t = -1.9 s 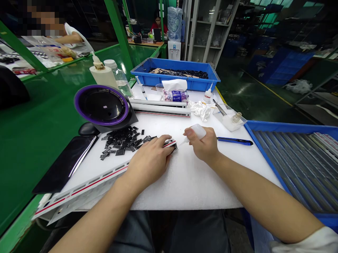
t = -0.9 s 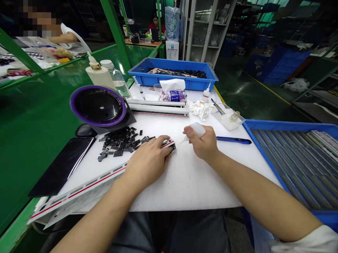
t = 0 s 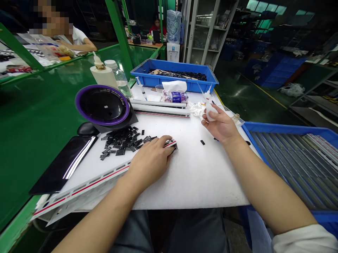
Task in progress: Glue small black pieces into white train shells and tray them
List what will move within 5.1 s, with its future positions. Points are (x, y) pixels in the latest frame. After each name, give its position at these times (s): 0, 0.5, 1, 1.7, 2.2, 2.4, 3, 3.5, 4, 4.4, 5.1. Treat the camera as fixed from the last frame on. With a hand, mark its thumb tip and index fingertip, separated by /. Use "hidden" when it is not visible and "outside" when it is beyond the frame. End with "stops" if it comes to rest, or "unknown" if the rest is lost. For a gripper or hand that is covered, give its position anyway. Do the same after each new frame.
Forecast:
white train shell with red stripe: (103, 183) (104, 180) (115, 176) (104, 182) (104, 182) (103, 182) (113, 177) (106, 177) (138, 170) (165, 173) (157, 176)
small translucent glue bottle: (210, 112) (190, 126) stops
thin needle applicator: hidden hidden (237, 114) (186, 142) (181, 144) (205, 124) (238, 114) hidden hidden hidden hidden
small black plastic piece: (203, 143) (203, 143) (203, 143) (203, 143) (203, 143) (203, 143) (203, 143) (202, 141) (205, 140) (206, 126) hidden
left hand: (170, 153)/(173, 152) (169, 153)/(171, 152) (171, 152)/(172, 150) (170, 152)/(174, 150) (171, 152)/(173, 149) (170, 152)/(173, 151) (170, 151)/(173, 150) (171, 149)/(173, 148) (189, 158)/(189, 157) (145, 201)/(159, 188) (103, 188)/(94, 162)
right hand: (208, 113)/(207, 107) (189, 129)/(189, 118) (240, 110)/(242, 111) (192, 131)/(195, 137) (183, 137)/(186, 141) (215, 113)/(216, 119) (246, 103)/(247, 105) (207, 143)/(200, 140) (210, 138)/(208, 141) (209, 127)/(210, 128) (105, 188)/(103, 192)

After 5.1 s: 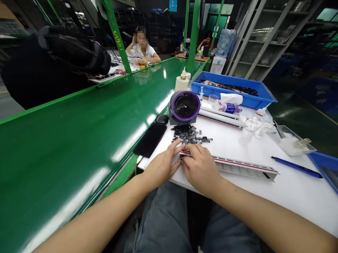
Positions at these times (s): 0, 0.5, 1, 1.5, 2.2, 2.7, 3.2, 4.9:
white train shell with red stripe: (227, 166) (221, 161) (221, 160) (227, 164) (230, 162) (229, 163) (230, 162) hidden
small translucent glue bottle: (247, 137) (247, 137) (245, 119) (223, 127) (212, 150) (208, 149) (209, 149) (249, 131)
left hand: (179, 161)/(180, 140) (175, 159)/(182, 157) (185, 160)/(181, 159) (190, 161)/(182, 159) stops
right hand: (185, 161)/(182, 164) (252, 134)/(257, 124) (239, 122)/(232, 107) (222, 131)/(215, 125) (199, 145)/(196, 151) (196, 146)/(197, 155) (198, 145)/(198, 154) (251, 134)/(250, 129)

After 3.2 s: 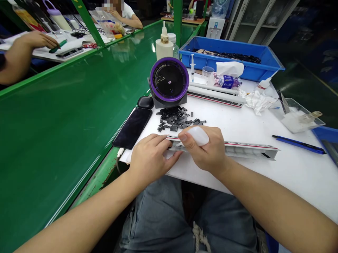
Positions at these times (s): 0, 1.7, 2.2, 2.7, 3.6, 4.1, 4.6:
white train shell with red stripe: (224, 149) hidden hidden (213, 145) (214, 149) (210, 143) hidden
small translucent glue bottle: (198, 136) (248, 109) (242, 116) stops
thin needle applicator: hidden hidden (331, 109) outside (301, 158) outside (314, 109)
right hand: (181, 134)/(184, 145) (250, 113)/(250, 107) outside/(332, 100) outside (302, 169)/(304, 166) outside (337, 103)/(333, 105)

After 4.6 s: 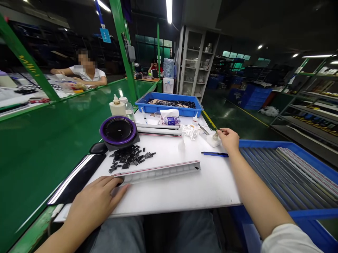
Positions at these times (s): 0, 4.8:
right hand: (221, 129)/(222, 130) (285, 199)/(307, 200)

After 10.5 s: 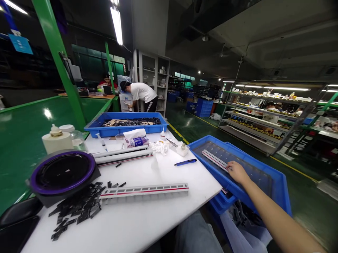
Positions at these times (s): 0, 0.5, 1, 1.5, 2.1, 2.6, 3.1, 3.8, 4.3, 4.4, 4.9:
white train shell with red stripe: (145, 191) (144, 193) (149, 196) (149, 206) (150, 205) (151, 204) (154, 203) stops
pile of small black pieces: (78, 207) (78, 207) (78, 207) (78, 207) (99, 208) (98, 209) (96, 211) (96, 204) stops
right hand: (229, 169)/(225, 169) (191, 168)/(187, 166) (193, 167)/(190, 168) (182, 194)/(176, 182) (182, 191)/(176, 181) stops

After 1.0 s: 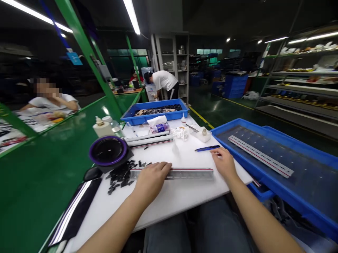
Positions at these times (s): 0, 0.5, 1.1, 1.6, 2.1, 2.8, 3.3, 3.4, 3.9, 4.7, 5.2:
white train shell with red stripe: (173, 174) (174, 182) (174, 181) (175, 180) (178, 180) (180, 180) (180, 180) (180, 180) (180, 180) (178, 180) (177, 181)
pile of small black pieces: (123, 176) (123, 176) (131, 178) (131, 179) (130, 180) (131, 175) (131, 174) (131, 174) (132, 174) (138, 173) (134, 175)
left hand: (161, 173)/(171, 169) (147, 158)/(149, 157) (145, 161)/(147, 160) (149, 160)/(147, 160) (150, 161)/(149, 158) (130, 182)/(128, 168) (126, 175)/(125, 165) (128, 175)/(126, 165) (133, 174)/(129, 163) (143, 177)/(144, 160) (139, 177)/(144, 166)
right hand: (213, 153)/(211, 153) (200, 177)/(194, 165) (201, 174)/(194, 165) stops

